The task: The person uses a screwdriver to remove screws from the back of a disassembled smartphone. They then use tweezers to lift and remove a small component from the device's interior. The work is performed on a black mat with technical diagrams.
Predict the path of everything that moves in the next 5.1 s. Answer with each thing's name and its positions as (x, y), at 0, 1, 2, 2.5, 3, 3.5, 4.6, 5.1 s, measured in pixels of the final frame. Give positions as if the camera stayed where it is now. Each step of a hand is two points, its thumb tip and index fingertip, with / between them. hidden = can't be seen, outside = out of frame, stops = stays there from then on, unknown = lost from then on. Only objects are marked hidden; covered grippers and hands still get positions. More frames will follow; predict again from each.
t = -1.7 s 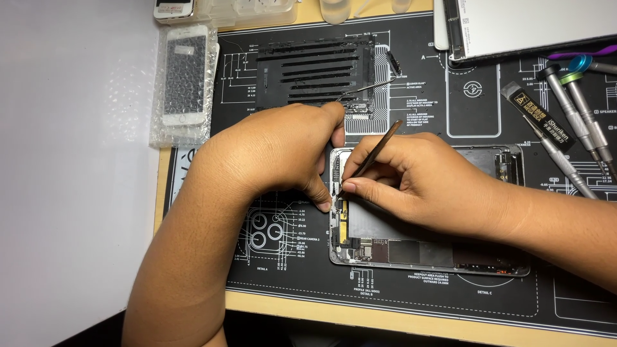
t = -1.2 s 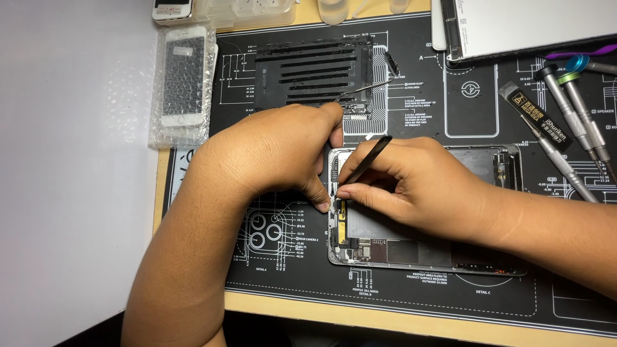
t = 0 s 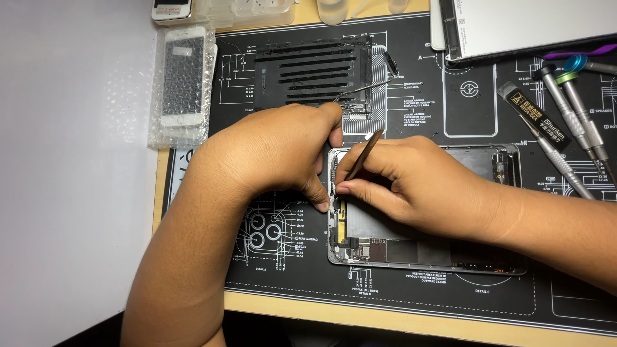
black tweezers: (362, 159) (418, 58) (413, 51) (408, 100) (406, 100) (432, 64) (505, 42) (595, 90)
right hand: (344, 190)/(340, 186) (387, 105)/(387, 96) (405, 90)/(402, 85) (398, 115)/(407, 101) (395, 112)/(418, 110) (404, 85)/(412, 84) (476, 83)/(488, 59) (599, 151)/(605, 106)

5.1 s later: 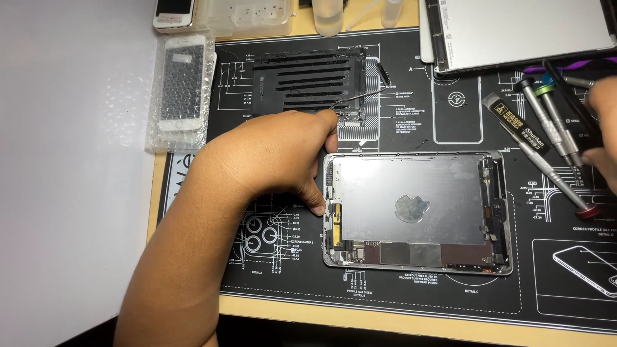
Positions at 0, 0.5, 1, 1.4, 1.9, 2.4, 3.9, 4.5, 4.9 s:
black tweezers: (573, 102) (581, 116) (603, 150) stops
opened silver tablet housing: (416, 212) (416, 212) (416, 212) (420, 212) (429, 237) (431, 233) (412, 233) stops
left hand: (314, 221)/(323, 157) (315, 221)/(325, 156) (315, 220)/(326, 156) (310, 194)/(331, 158) (337, 202)/(349, 162) (354, 183)/(343, 171) (372, 166)/(367, 154) (350, 157)/(373, 161) (353, 155)/(366, 152)

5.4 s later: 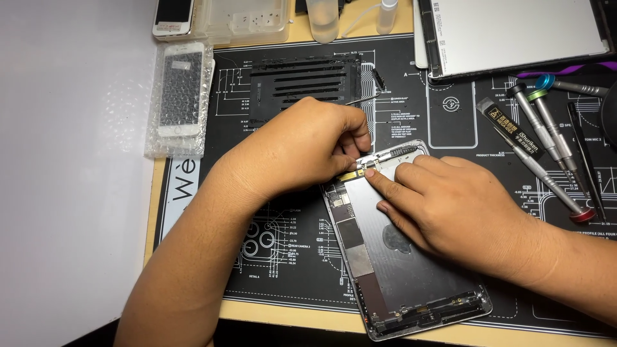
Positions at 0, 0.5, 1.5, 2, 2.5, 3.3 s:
left hand: (347, 162)/(360, 157) (346, 160)/(360, 156) (344, 160)/(348, 170) (358, 174)/(346, 168) (354, 172)/(362, 162) (347, 149)/(358, 150)
right hand: (378, 204)/(373, 175) (382, 204)/(372, 167) (380, 205)/(372, 174) (381, 201)/(373, 174) (383, 200)/(386, 176) (385, 202)/(370, 163)

